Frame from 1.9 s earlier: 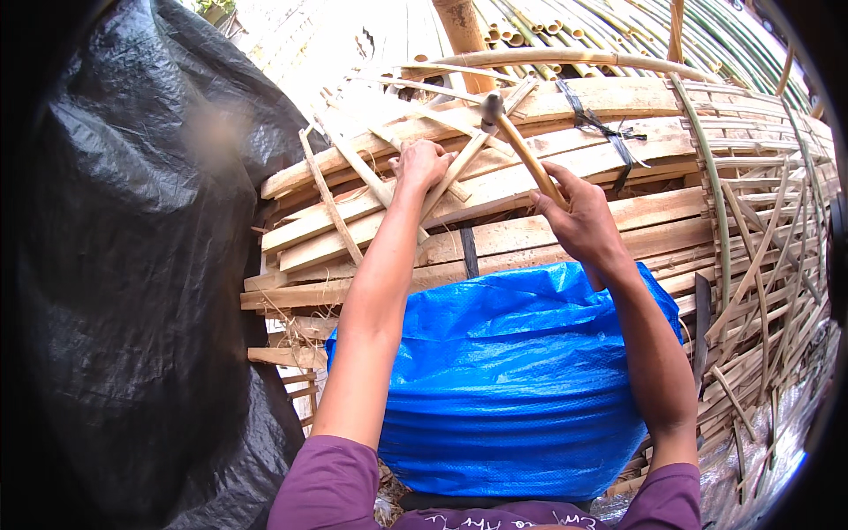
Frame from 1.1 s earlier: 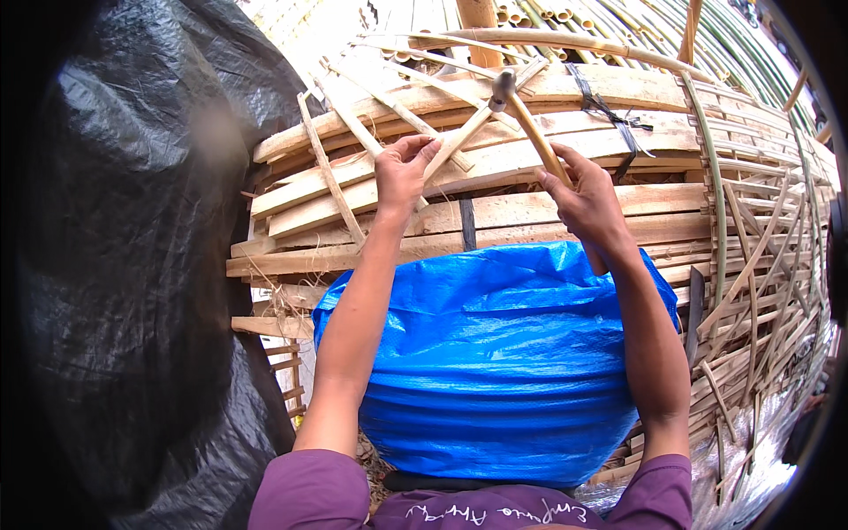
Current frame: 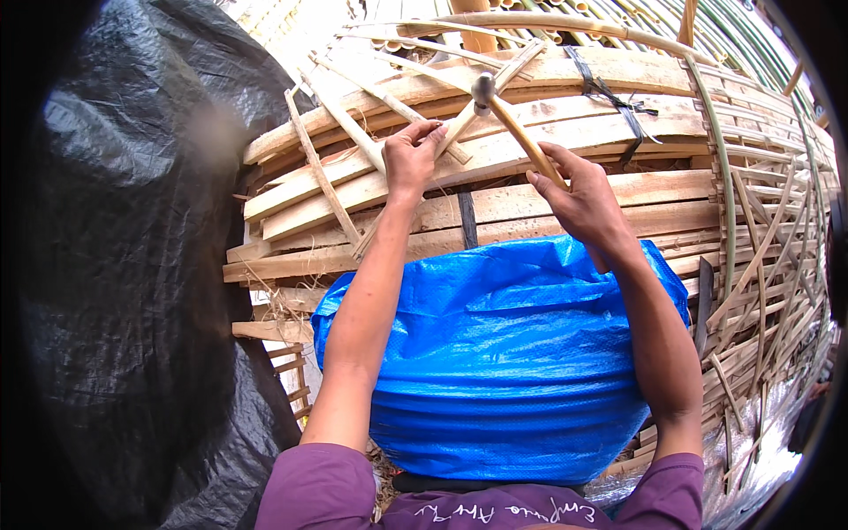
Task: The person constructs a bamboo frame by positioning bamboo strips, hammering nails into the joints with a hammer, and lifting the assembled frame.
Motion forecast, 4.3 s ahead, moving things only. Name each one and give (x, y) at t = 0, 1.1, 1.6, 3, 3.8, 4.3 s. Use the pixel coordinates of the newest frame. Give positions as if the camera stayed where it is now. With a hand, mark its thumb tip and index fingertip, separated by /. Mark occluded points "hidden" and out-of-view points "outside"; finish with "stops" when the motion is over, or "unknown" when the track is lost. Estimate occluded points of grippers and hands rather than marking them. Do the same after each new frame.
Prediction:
wooden-handled hammer: (527, 143) (485, 145) (477, 152) (482, 145) (482, 149) (471, 151)
left hand: (444, 129)/(440, 126) (447, 134)/(440, 130) (446, 134)/(441, 130) (448, 137)/(435, 125) (450, 135)/(425, 121) (448, 135)/(423, 121)
right hand: (535, 175)/(538, 148) (493, 179)/(496, 147) (490, 189)/(492, 156) (492, 184)/(494, 151) (491, 185)/(493, 149) (486, 184)/(484, 149)

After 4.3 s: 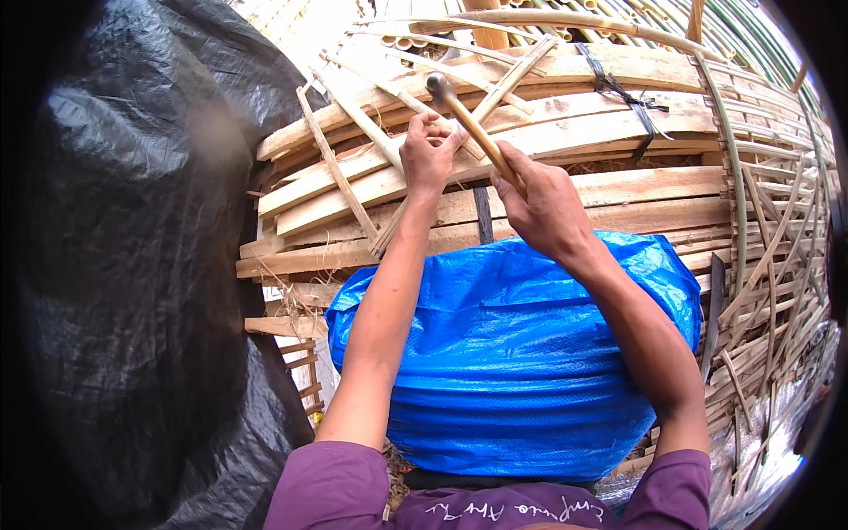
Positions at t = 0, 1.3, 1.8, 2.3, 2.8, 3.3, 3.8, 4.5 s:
wooden-handled hammer: (488, 146) (495, 144) (495, 133) (497, 140) (504, 125) (489, 143) (501, 128) (502, 134)

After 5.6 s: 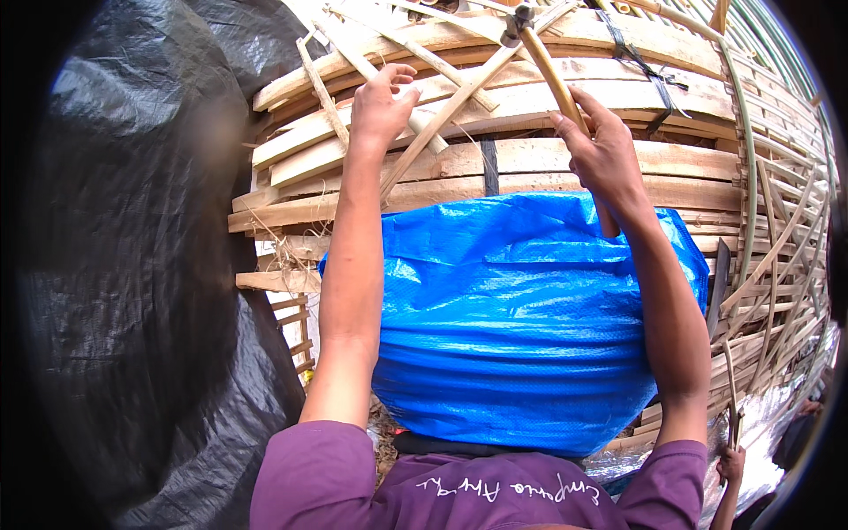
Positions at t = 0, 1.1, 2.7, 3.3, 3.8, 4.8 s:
wooden-handled hammer: (559, 93) (562, 103) (534, 124) (542, 121) stops
bamboo strip frame: (431, 61) (400, 51) (418, 55) stops
left hand: (422, 86)/(413, 75) (390, 91)/(376, 26) (478, 182)/(458, 148) (456, 161)/(463, 135) (441, 157)/(451, 135) (444, 154)/(450, 130)
right hand: (558, 116)/(565, 93) (560, 115)/(569, 87) (558, 151)/(553, 144) (678, 469)/(684, 469) (644, 482)/(646, 485) (645, 489)/(647, 490)

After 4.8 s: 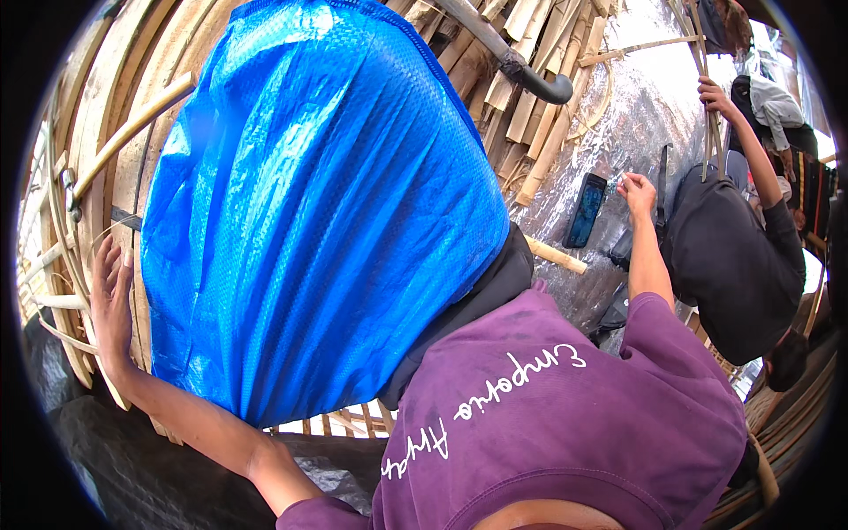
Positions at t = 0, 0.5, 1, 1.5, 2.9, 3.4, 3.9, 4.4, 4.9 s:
wooden-handled hammer: (122, 136) (122, 136) (122, 136) (122, 136) (122, 136) (122, 136) (128, 136) (151, 122) (148, 122)
small metal nail: hidden hidden hidden hidden (104, 156) (115, 187) (53, 274) (60, 236) (64, 230)
right hand: (623, 175)/(625, 174) (614, 190)/(615, 185) (581, 203)/(600, 206) (571, 207)/(599, 213) (90, 152)/(91, 153) (105, 181)/(99, 186) (94, 182)/(100, 153) (163, 113)/(151, 109) (157, 118)/(147, 112)

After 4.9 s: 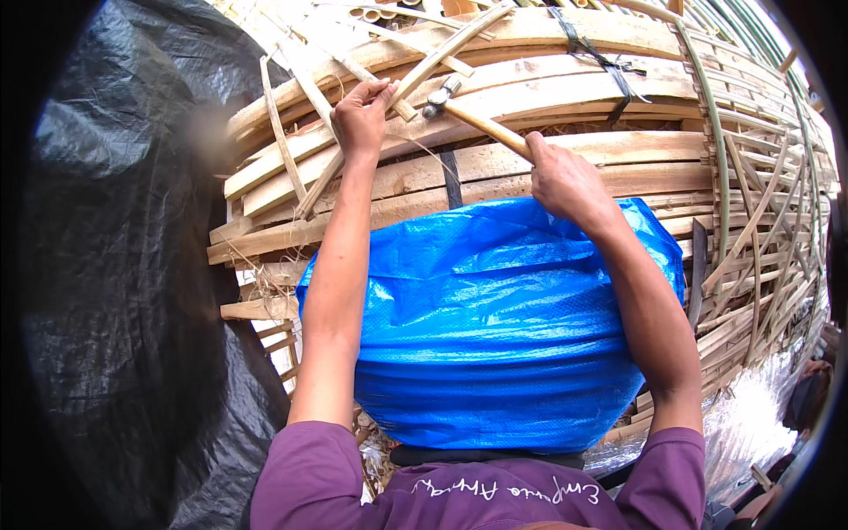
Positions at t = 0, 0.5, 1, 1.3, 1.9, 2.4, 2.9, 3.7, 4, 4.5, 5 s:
wooden-handled hammer: (501, 134) (486, 119) (454, 97) (455, 80) (470, 71) (530, 54) (511, 61) (488, 89) (455, 98) (445, 112) (434, 106)
left hand: (393, 87)/(387, 83) (395, 91)/(386, 86) (397, 91)/(358, 76) (400, 90)/(360, 75) (396, 90)/(357, 76) (397, 93)/(387, 92) (398, 91)/(386, 93) (396, 92)/(390, 95) (396, 93)/(391, 94) (395, 97)/(389, 97) (390, 96)/(383, 96)
right hand: (540, 167)/(537, 152) (496, 155)/(505, 162) (463, 134)/(475, 139) (459, 130)/(471, 137) (467, 109)/(479, 120) (526, 89)/(520, 100) (513, 101)/(515, 116) (494, 127)/(498, 145) (468, 138)/(476, 145) (461, 146)/(475, 150) (457, 139)/(469, 144)

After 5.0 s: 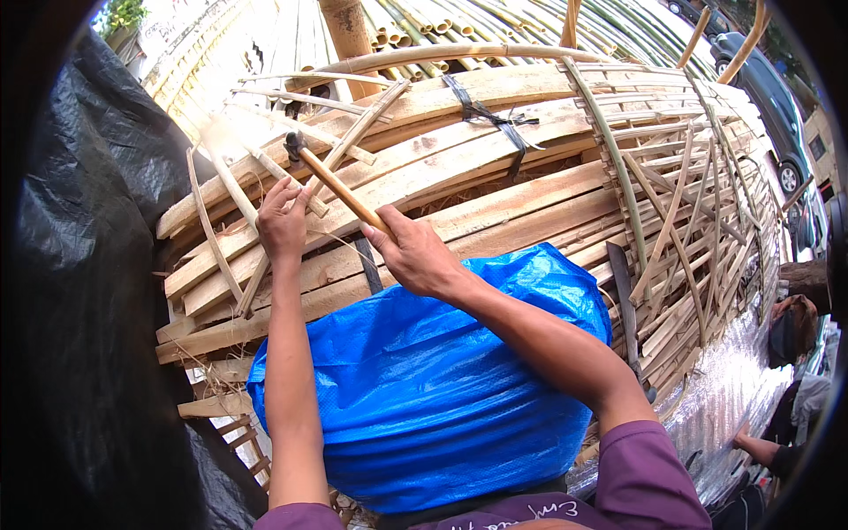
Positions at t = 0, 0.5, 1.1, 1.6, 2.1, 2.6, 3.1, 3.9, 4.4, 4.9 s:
left hand: (303, 189)/(297, 190) (307, 191)/(299, 190) (309, 190)/(300, 189) (309, 192)/(300, 191) (310, 189)/(300, 187) (310, 186)/(302, 188) (312, 203)/(290, 190) (272, 227)/(277, 251) stops
right hand: (365, 229)/(378, 230) (362, 236)/(373, 232) (362, 232)/(374, 231) (363, 237)/(375, 235) (363, 231)/(373, 231) (363, 237)/(377, 232) (378, 233)/(383, 225) (375, 226)/(382, 217) (365, 235)/(372, 223) (364, 213)/(370, 202)

